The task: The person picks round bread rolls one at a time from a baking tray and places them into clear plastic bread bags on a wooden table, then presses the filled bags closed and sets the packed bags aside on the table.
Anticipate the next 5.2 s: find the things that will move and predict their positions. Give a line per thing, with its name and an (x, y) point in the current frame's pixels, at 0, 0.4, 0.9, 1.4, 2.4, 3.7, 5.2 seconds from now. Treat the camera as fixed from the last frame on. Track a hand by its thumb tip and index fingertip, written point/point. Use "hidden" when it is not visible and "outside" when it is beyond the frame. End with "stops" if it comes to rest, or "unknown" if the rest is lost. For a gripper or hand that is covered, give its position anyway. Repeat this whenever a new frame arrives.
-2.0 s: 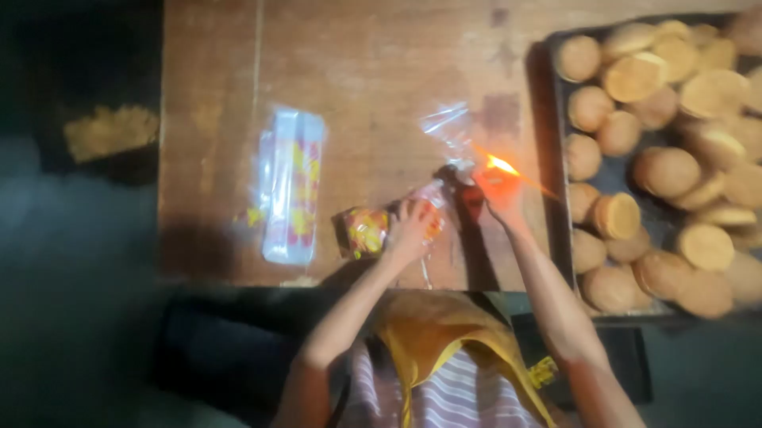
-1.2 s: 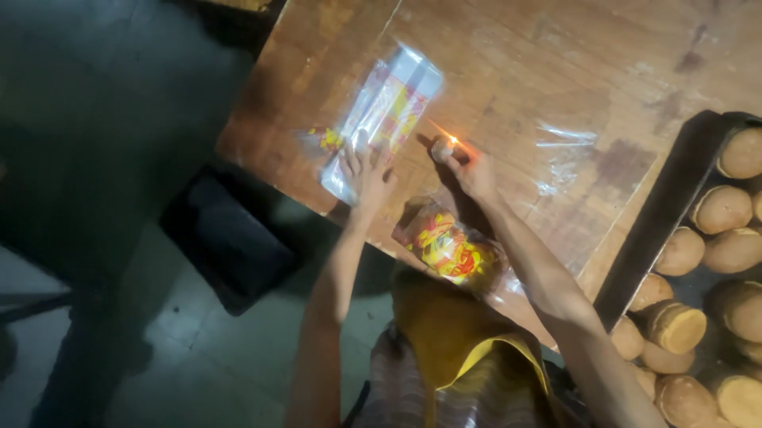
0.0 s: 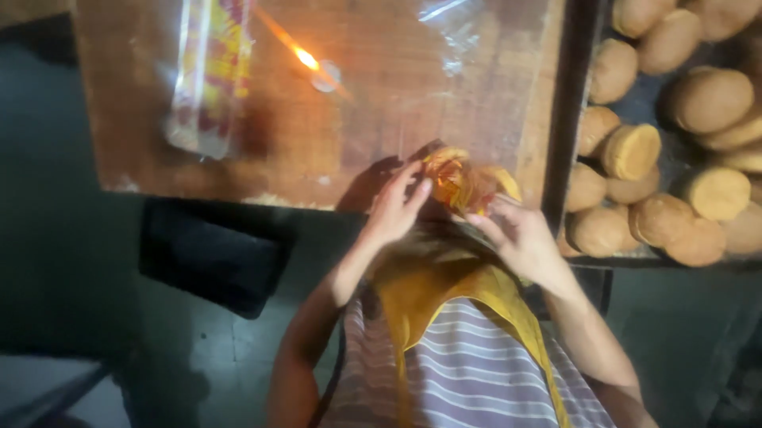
printed plastic bread bag: (467, 187) (520, 197) (517, 200) (503, 190) (492, 225) (500, 203) (557, 202)
pale round bread roll: (632, 151) (632, 151) (632, 151) (632, 151) (632, 151) (571, 187) (528, 218)
left hand: (428, 187)/(420, 164) (503, 222)/(502, 198) (549, 242)/(559, 225) (559, 262)/(586, 254) (480, 175)/(469, 164) (528, 176)/(537, 190) (587, 206)/(598, 206)
right hand: (473, 220)/(469, 215) (516, 266)/(503, 246) (535, 246)/(556, 220) (525, 222)/(531, 197) (526, 189)/(497, 188) (590, 225)/(631, 161) (616, 308)/(630, 289)

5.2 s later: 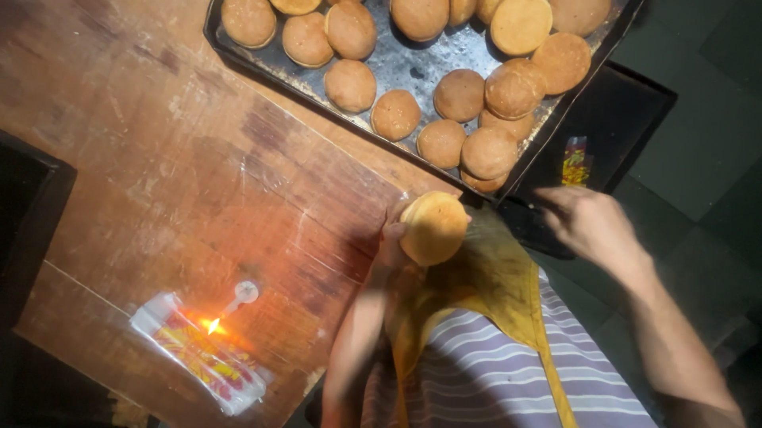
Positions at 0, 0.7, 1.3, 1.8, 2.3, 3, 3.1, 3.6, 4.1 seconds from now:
printed plastic bread bag: (407, 232) (404, 234) (394, 259) (394, 259) (400, 279) (367, 302) (361, 297) (370, 281) (380, 278)
pale round bread roll: (433, 227) (448, 236) (406, 198) (370, 203) (372, 223) (385, 346) (377, 347) hidden hidden
left hand: (419, 217)/(442, 186) (412, 222)/(431, 188) (419, 208)/(374, 184) (459, 216)/(408, 198) (403, 301)/(407, 296) (360, 298)/(365, 294) (358, 302)/(363, 300) (369, 292)/(376, 285) (351, 297)/(354, 288)
right hand: (549, 220)/(542, 195) (485, 204)/(487, 191) (423, 226)/(408, 190) (385, 197)/(371, 190) (390, 220)/(370, 215) (418, 359)/(384, 321) (408, 363)/(378, 324) (399, 305)/(376, 283) (440, 155)/(411, 115)

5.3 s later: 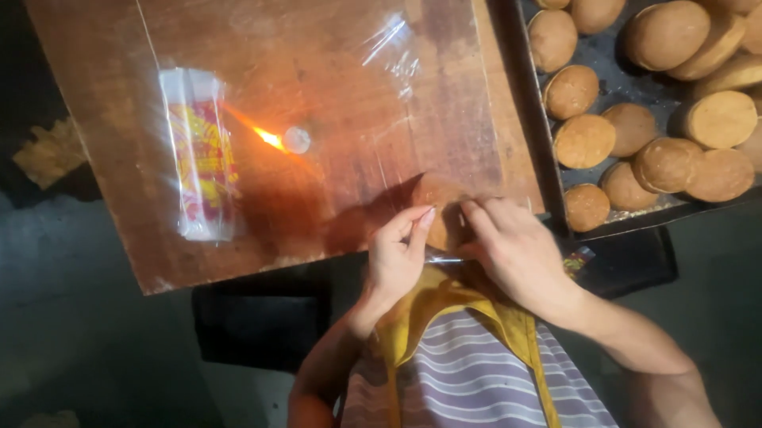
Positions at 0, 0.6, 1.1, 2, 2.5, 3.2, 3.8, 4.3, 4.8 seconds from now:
printed plastic bread bag: (443, 216) (426, 237) (438, 240) (428, 218) (441, 221) (440, 196) (423, 231) (424, 232) (438, 231)
left hand: (429, 218)/(429, 210) (369, 210)/(383, 194) (404, 199)/(425, 197) (438, 258)/(438, 246) (424, 239)/(439, 225) (429, 144)/(443, 141) (390, 227)/(438, 191) (402, 262)/(442, 210) (450, 267)/(460, 212)
right hand: (472, 251)/(464, 197) (475, 263)/(479, 260) (447, 189)/(426, 200) (453, 231)/(459, 224) (463, 223)/(470, 209) (464, 131)/(476, 134) (472, 229)/(481, 228) (445, 272)/(437, 268) (464, 281)/(446, 252)

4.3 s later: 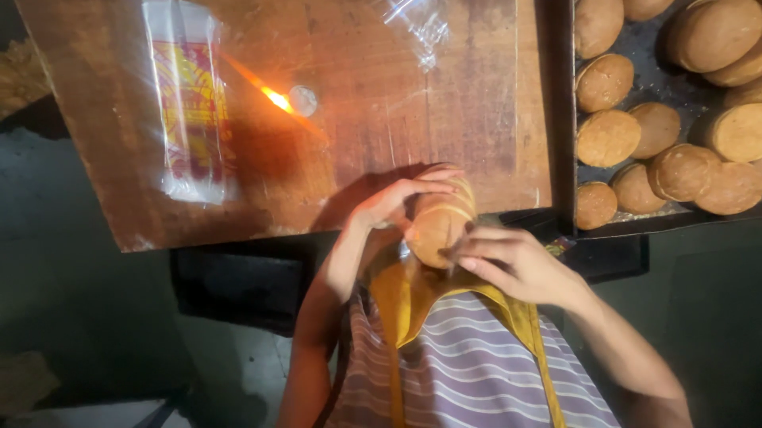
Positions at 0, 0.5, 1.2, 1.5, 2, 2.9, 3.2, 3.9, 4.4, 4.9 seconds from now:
printed plastic bread bag: (441, 218) (452, 216) (455, 216) (456, 218) (460, 215) (458, 204) (449, 200) (396, 177) (398, 166) (398, 161)
left hand: (412, 246)/(458, 194) (460, 254)/(477, 198) (462, 256)/(478, 197) (464, 229)/(477, 200) (464, 222)/(483, 192) (458, 196)/(464, 190) (454, 188)/(460, 185) (350, 142)/(376, 138) (336, 113)/(360, 105) (334, 108)/(357, 98)
right hand: (463, 265)/(454, 259) (474, 270)/(460, 239) (485, 262)/(460, 242) (496, 279)/(482, 260) (470, 265)/(460, 263) (471, 212)/(476, 198) (462, 194)/(464, 191) (332, 125)/(334, 130) (328, 94)/(325, 95) (324, 90)/(323, 91)

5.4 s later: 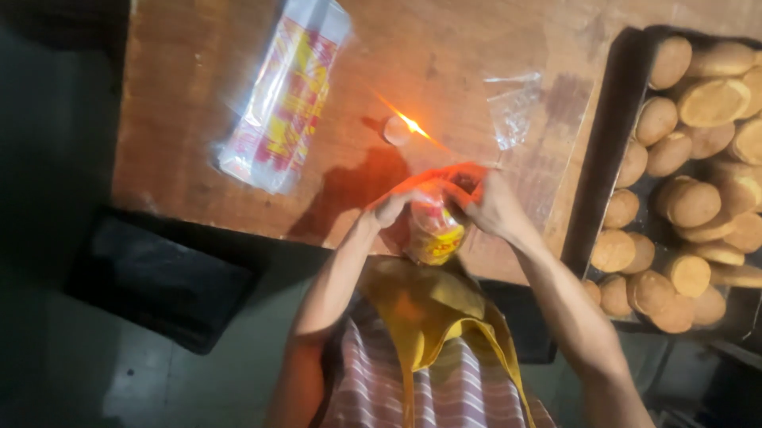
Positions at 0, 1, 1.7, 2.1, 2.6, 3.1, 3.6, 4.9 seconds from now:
printed plastic bread bag: (436, 226) (499, 195) (614, 29) stops
printed plastic bread bag: hidden hidden hidden (288, 91) (360, 241) (457, 252) (563, 250) (589, 218)
left hand: (428, 194)/(440, 196) (490, 181)/(489, 167) (285, 138)/(265, 131) (255, 139)/(252, 145) (383, 248)/(381, 240) (400, 228)/(411, 221) (528, 285)/(521, 278) (583, 230)/(580, 225)
right hand: (445, 188)/(445, 185) (494, 225)/(514, 188) (524, 164)/(547, 139) (466, 199)/(473, 175) (375, 247)/(361, 224) (511, 254)/(502, 249) (540, 289)/(542, 284) (670, 317)/(650, 273)

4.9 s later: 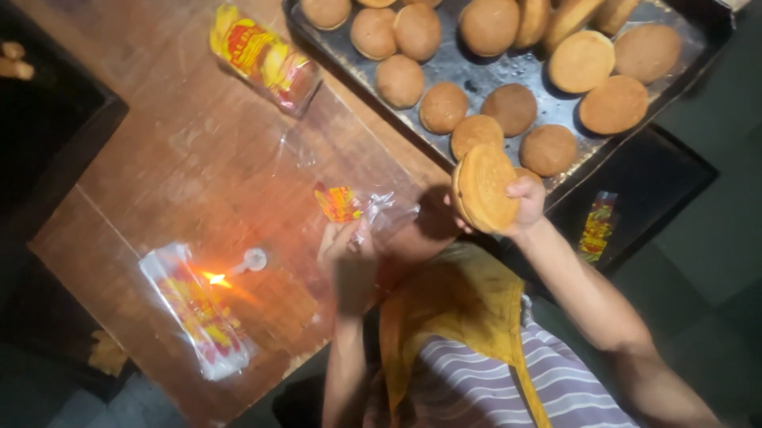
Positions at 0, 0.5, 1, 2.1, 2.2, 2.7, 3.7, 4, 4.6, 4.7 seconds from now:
printed plastic bread bag: (357, 209) (357, 193) (367, 163) (384, 215) (377, 218) (323, 235) (362, 219) (383, 212) (417, 200) (421, 201)
large round bread roll: (486, 188) (379, 248) (445, 245) (440, 261) (426, 255) (395, 247) (409, 202) (412, 198) (416, 192) (416, 192)
left hand: (361, 223)/(360, 219) (409, 275)/(340, 220) (454, 270)/(421, 206) (388, 215)/(388, 214) (384, 217)/(382, 217) (345, 227)/(348, 222) (389, 243)/(384, 214) unknown
right hand: (516, 189)/(463, 173) (409, 242)/(386, 261) (477, 262)/(478, 253) (455, 302)/(416, 222) (440, 291)/(403, 224) (414, 273)/(378, 227) (422, 182)/(391, 193) unknown

